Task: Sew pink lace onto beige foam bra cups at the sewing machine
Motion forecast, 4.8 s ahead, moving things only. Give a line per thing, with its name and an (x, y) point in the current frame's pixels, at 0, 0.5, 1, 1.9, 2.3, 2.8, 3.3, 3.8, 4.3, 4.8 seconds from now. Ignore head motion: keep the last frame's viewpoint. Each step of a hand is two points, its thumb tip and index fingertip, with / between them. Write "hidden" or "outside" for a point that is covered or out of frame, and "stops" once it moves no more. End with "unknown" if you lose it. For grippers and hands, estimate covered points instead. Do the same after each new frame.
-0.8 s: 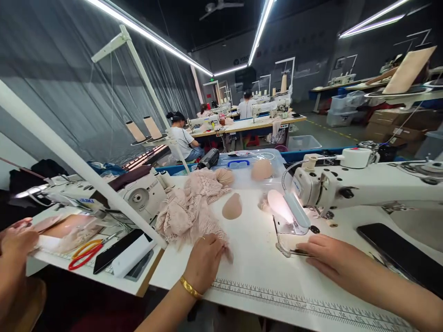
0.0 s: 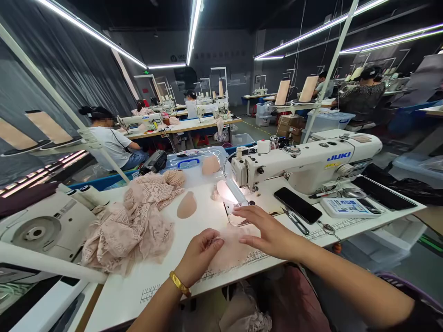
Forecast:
pink lace piece: (228, 249) (217, 261) (216, 249) (218, 256) (212, 209) (220, 212) (223, 209) (223, 208) (225, 206) (224, 204)
beige teardrop foam pad: (187, 206) (187, 206) (188, 205) (221, 234) (213, 214) (232, 215) (235, 214) (236, 214) (238, 211) (237, 210)
left hand: (226, 238)/(220, 248) (212, 230)/(208, 241) (188, 206)/(188, 214) (229, 243)/(229, 221) (209, 222)/(205, 226) (230, 218)/(227, 225) (233, 214)/(237, 218) (235, 214)/(240, 215) (237, 208)/(240, 210) (236, 206)/(236, 210)
right hand: (240, 239)/(234, 220) (231, 227)/(238, 229) (231, 218)/(232, 218) (230, 235)/(227, 228) (235, 217)/(226, 220) (244, 212)/(237, 219) (249, 213)/(244, 220) (248, 213)/(244, 218) (251, 209)/(246, 213) (251, 208)/(248, 212)

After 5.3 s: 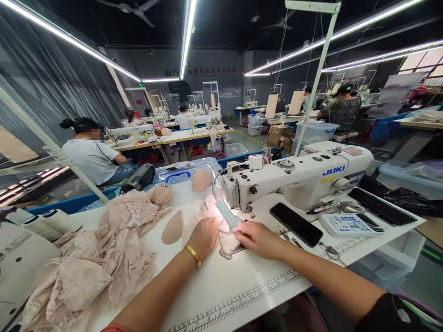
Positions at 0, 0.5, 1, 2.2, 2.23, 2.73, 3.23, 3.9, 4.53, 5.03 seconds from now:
pink lace piece: (213, 225) (203, 276) (226, 301) (228, 283) (228, 282) (230, 278) (229, 272) (249, 259) (246, 255) (245, 249)
beige teardrop foam pad: (226, 232) (212, 277) (231, 296) (228, 280) (228, 280) (230, 276) (231, 272) (235, 243) (235, 241) (233, 237)
left hand: (217, 229)/(224, 228) (202, 270)/(201, 260) (212, 269)/(221, 263) (210, 252)/(215, 255) (210, 252)/(215, 255) (217, 255)/(220, 251) (224, 260)/(230, 254) (231, 263)/(227, 266) (226, 257)/(227, 260) (222, 249)/(225, 253)
right hand: (238, 235)/(237, 237) (225, 289)/(224, 254) (238, 279)/(236, 252) (239, 267)/(238, 249) (240, 266)/(238, 249) (243, 262)/(242, 245) (246, 288)/(241, 239) unknown

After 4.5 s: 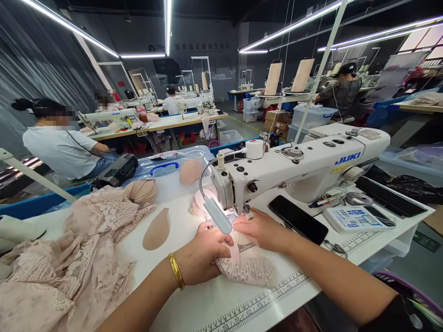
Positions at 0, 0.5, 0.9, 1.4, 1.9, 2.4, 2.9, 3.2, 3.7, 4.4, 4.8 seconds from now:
pink lace piece: (242, 262) (240, 254) (236, 250) (232, 243) (233, 236) (232, 231) (227, 244) (231, 239) (233, 236) stops
beige teardrop foam pad: (228, 245) (227, 241) (228, 236) (227, 232) (228, 228) (228, 226) (230, 234) (231, 239) (233, 236) (233, 233) (231, 231)
left hand: (218, 266)/(219, 270) (214, 257)/(217, 262) (209, 254)/(215, 261) (210, 243)/(214, 251) (220, 234)/(223, 245) (220, 231)/(224, 243) (227, 264)/(235, 249) (217, 253)/(224, 254) (212, 241)/(228, 241) (213, 240)/(228, 240) (216, 237)/(230, 237)
right hand: (243, 230)/(237, 235) (249, 227)/(236, 233) (243, 242)/(238, 252) (245, 241)/(244, 253) (247, 229)/(239, 232) (246, 222)/(239, 223) (240, 239)/(227, 239) (251, 225)/(242, 232) (246, 227)/(237, 233) (247, 227)/(233, 225) (248, 220)/(241, 224)

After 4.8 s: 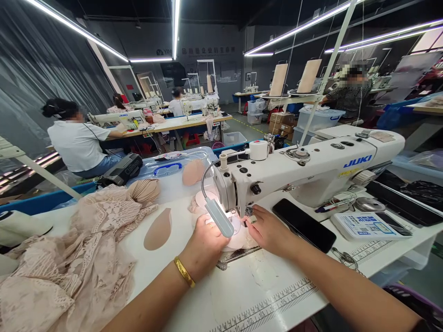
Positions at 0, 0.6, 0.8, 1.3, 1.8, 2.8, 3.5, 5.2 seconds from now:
pink lace piece: (234, 236) (234, 235) (229, 234) (232, 236) (217, 219) (186, 238) (183, 241) hidden
left hand: (217, 240)/(231, 240) (219, 242)/(231, 243) (231, 255)/(239, 260) (225, 242)/(228, 250) (214, 213)/(216, 220) (221, 246)/(229, 252) (222, 242)/(233, 243) (100, 231)/(94, 227)
right hand: (251, 223)/(244, 226) (251, 228)/(242, 233) (252, 240)/(252, 252) (249, 236)/(243, 243) (250, 234)/(248, 240) (248, 232)/(246, 238) (246, 233)/(240, 240) unknown

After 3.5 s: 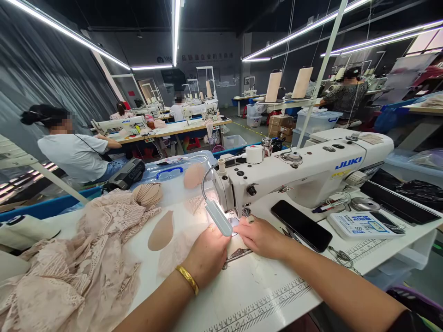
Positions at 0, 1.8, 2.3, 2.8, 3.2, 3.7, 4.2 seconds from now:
pink lace piece: hidden hidden hidden hidden (227, 259) (221, 263) (215, 312)
pink lace piece: hidden hidden hidden hidden outside (142, 321) (142, 321)
metal thread snips: (291, 235) (291, 235) (291, 235) (275, 239) (219, 269) (283, 247) (300, 249)
left hand: (223, 243)/(234, 244) (109, 233)/(103, 230) unknown

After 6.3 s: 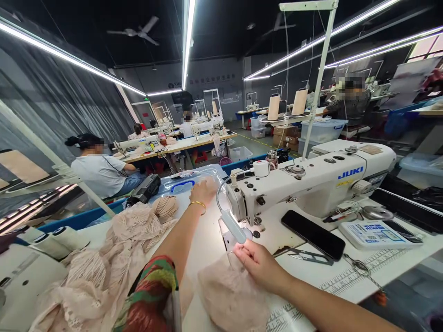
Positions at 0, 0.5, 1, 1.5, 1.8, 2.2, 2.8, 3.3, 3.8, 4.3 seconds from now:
stack of beige foam bra cups: (209, 186) (213, 185) (212, 225) (206, 228) stops
pink lace piece: (232, 293) (230, 280) (236, 298) (234, 297) (234, 294) (235, 292) (242, 295) (222, 272) (227, 249) (226, 251)
beige teardrop foam pad: (181, 242) (181, 242) (181, 242) (184, 232) (185, 226) (188, 219) (235, 270) (222, 269) (236, 251) (237, 251)
left hand: (214, 186)/(209, 182) (217, 185)/(213, 182) (210, 228)/(219, 217) (193, 232)/(197, 222) (192, 227)/(196, 216) (185, 218)/(188, 215) (233, 279)/(233, 267) (207, 283)/(206, 287) (230, 262)/(234, 271) (234, 261)/(240, 270)
right hand: (235, 250)/(243, 260) (233, 252)/(244, 263) (234, 256)/(242, 267) (235, 254)/(238, 264) (237, 253)/(239, 259) (238, 253)/(240, 257) (248, 279)/(244, 261) (246, 276)/(234, 271) (248, 256)/(248, 265) (252, 254)/(250, 264)

